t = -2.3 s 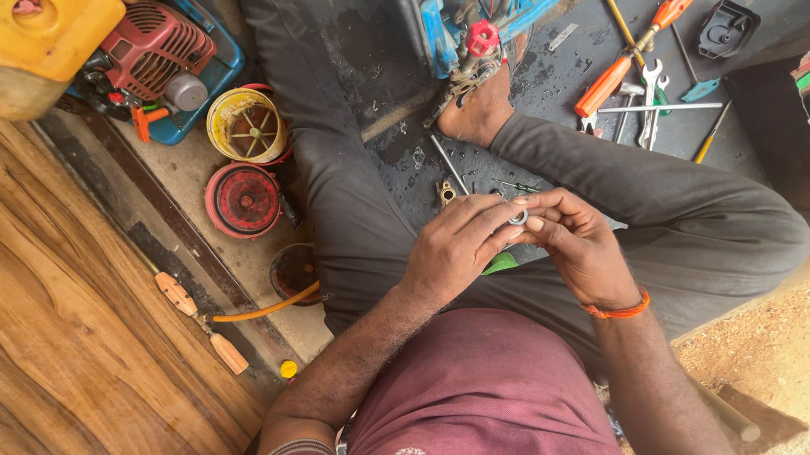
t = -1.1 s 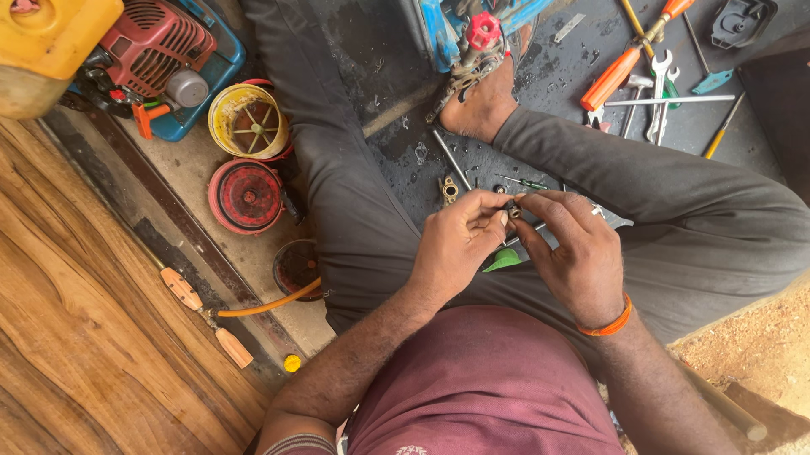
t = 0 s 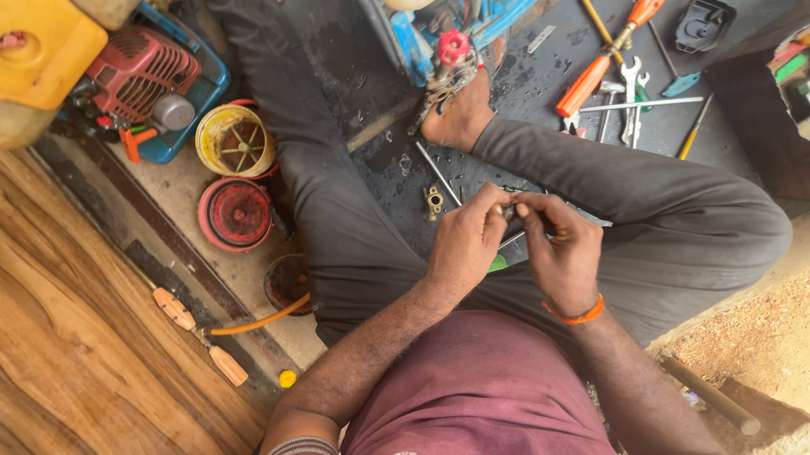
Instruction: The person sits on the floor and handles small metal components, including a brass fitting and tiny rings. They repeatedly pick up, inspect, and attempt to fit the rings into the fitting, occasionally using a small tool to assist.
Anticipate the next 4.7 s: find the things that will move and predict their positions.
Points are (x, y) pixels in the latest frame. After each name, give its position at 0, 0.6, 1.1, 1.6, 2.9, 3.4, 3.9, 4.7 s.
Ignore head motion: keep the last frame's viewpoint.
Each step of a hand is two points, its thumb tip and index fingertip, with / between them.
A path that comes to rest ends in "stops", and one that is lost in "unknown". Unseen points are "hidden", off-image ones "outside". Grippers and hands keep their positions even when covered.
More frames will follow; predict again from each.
left hand: (501, 207)/(503, 199) (461, 218)/(452, 211) (461, 233)/(444, 227) (466, 257)/(468, 255) (456, 277)/(471, 270) (452, 278)/(472, 275) (464, 265)/(477, 254) (326, 224)/(310, 206)
right hand: (516, 212)/(516, 196) (626, 164)/(637, 145) unknown

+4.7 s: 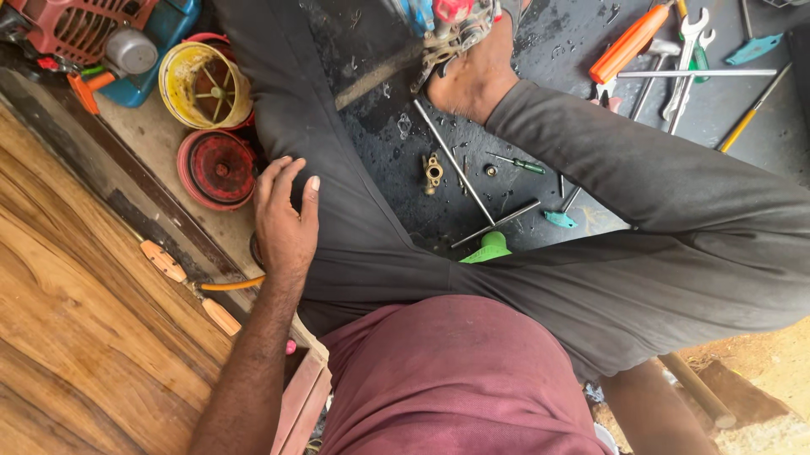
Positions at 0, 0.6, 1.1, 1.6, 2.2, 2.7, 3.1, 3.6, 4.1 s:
small round metal fitting: hidden hidden hidden hidden (508, 228) (510, 212) (529, 194) (563, 192) hidden
left hand: (319, 178)/(302, 157) (334, 184)/(302, 151) (513, 226)/(518, 223) (535, 218)/(534, 211) (500, 226)/(496, 215) (512, 223)/(502, 211) (519, 199)/(518, 196) (559, 175)/(548, 177) (581, 133)/(598, 146)
right hand: outside/(462, 6) (548, 101)/(520, 107) outside/(794, 239) (741, 248)/(803, 242) (504, 246)/(514, 208) (511, 227)/(516, 197) (526, 209)/(526, 181) (575, 202)/(564, 177) (590, 206)/(594, 179)

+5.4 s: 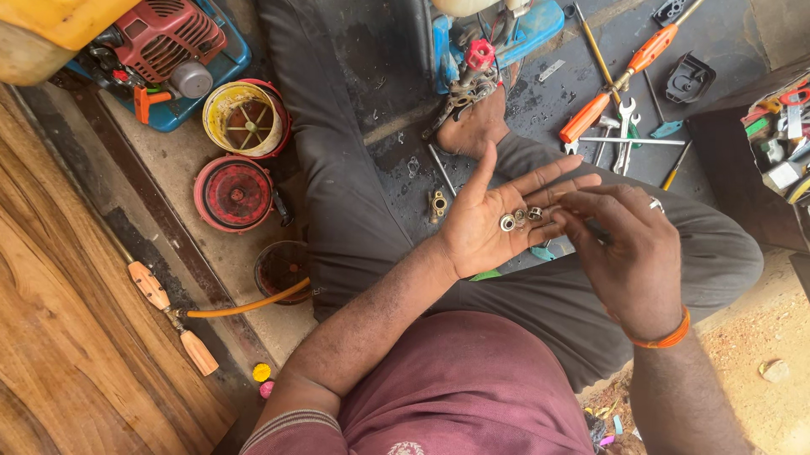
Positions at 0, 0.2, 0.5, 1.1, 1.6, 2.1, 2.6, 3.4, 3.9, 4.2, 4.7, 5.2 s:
tiny black rubber ring: (534, 212) (535, 214) (536, 215) (538, 219) (548, 217) (558, 215) (552, 214) (551, 240) (562, 245) (572, 248) (573, 246) (572, 212)
left hand: (482, 138)/(575, 163) (467, 138)/(574, 162) (466, 137)/(577, 161) (499, 149)/(579, 183) (545, 201)/(566, 196) (538, 203)/(550, 207) (540, 212)/(549, 207) (534, 236)/(536, 234) (531, 237)/(528, 240) (536, 239)/(531, 242) (534, 234)/(527, 239) (527, 208)/(547, 208)
right hand: (557, 217)/(565, 199) (524, 244)/(536, 209) (529, 237)/(530, 209) (555, 223)/(559, 201) (557, 225)/(568, 205) (562, 229)/(574, 211) (560, 228)/(565, 214) (569, 252)/(570, 240) (576, 252)/(578, 246) (585, 255)/(588, 248) (587, 255)/(593, 248) (580, 223)/(584, 210)

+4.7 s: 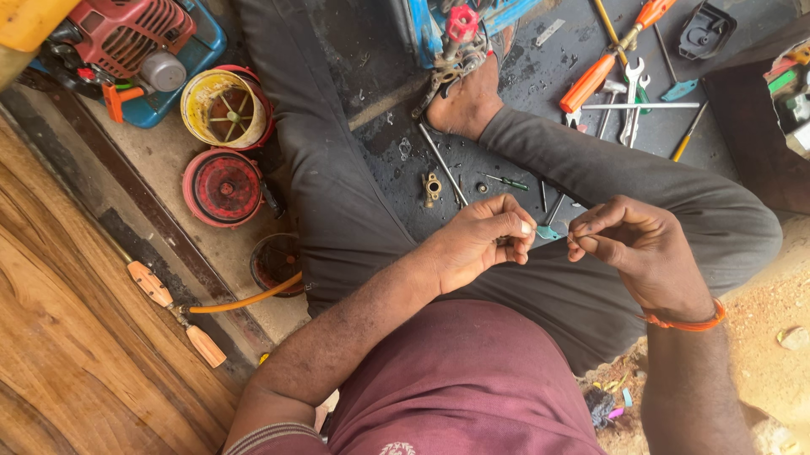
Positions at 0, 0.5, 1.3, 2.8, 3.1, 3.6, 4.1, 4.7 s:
tiny black rubber ring: (570, 235) (566, 201) hidden hidden hidden (548, 212) (552, 220) (562, 221)
left hand: (528, 225)/(522, 230) (520, 198)/(542, 197) (526, 182)/(552, 187) (510, 190)/(524, 191) (521, 205)/(530, 202) (530, 201)/(545, 205) (528, 206)/(542, 209) (524, 209)/(535, 212)
right hand: (585, 244)/(591, 236) (575, 212)/(579, 198) (509, 230)/(514, 211) (589, 215)/(593, 185) (543, 219)/(545, 197) (565, 226)/(565, 209) (577, 224)/(576, 211) (582, 224)/(582, 215)

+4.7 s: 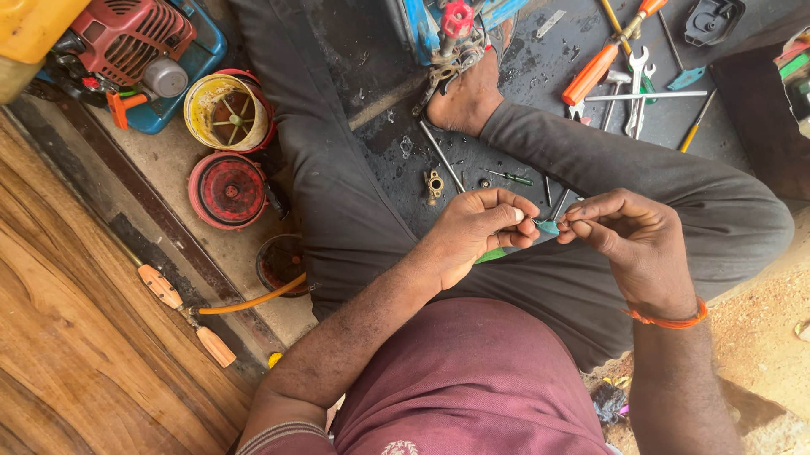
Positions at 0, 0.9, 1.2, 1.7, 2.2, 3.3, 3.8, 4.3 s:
small round metal fitting: hidden (477, 227) (480, 228) (487, 229) (502, 227) hidden hidden hidden
small brass ring fitting: hidden (500, 214) (506, 214) (515, 213) (531, 191) (519, 193) (529, 199) (535, 201)
tiny black rubber ring: (558, 222) (500, 226) (505, 227) hidden hidden hidden hidden hidden
left hand: (520, 211)/(531, 213) (480, 164)/(537, 179) (485, 165)/(542, 180) (492, 163)/(543, 178) (520, 191)/(549, 182) (508, 194)/(532, 187) (525, 196)/(545, 186) (532, 200)/(550, 178)
right hand: (578, 226)/(578, 216) (527, 232)/(534, 215) (524, 233)/(520, 217) (514, 230)/(520, 211) (535, 219)/(545, 194) (569, 201)/(559, 191) (558, 206)/(552, 195) (554, 204)/(549, 194)

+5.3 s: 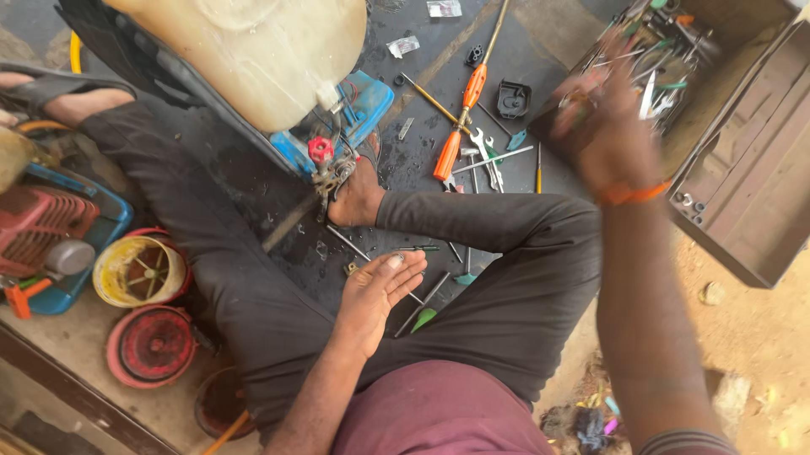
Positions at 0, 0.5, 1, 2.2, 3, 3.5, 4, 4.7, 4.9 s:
small brass ring fitting: (396, 262) (385, 243) (377, 232) (406, 262) (402, 250) (400, 243) (414, 258) hidden hidden
left hand: (396, 257)/(413, 253) (380, 247)/(402, 240) (369, 244)/(392, 233) (403, 260)/(424, 254) (395, 260)/(415, 265) (386, 245)/(415, 242) (406, 263)/(422, 253) (410, 260)/(426, 261) (412, 258)/(427, 266)
right hand: (601, 73)/(581, 72) (449, 232)/(451, 219) (379, 300)/(379, 273) (418, 273)/(407, 262) (401, 276)/(406, 267) (396, 284)/(389, 268) (421, 264)/(410, 250) (427, 272)/(421, 244) (537, 226)/(584, 185)

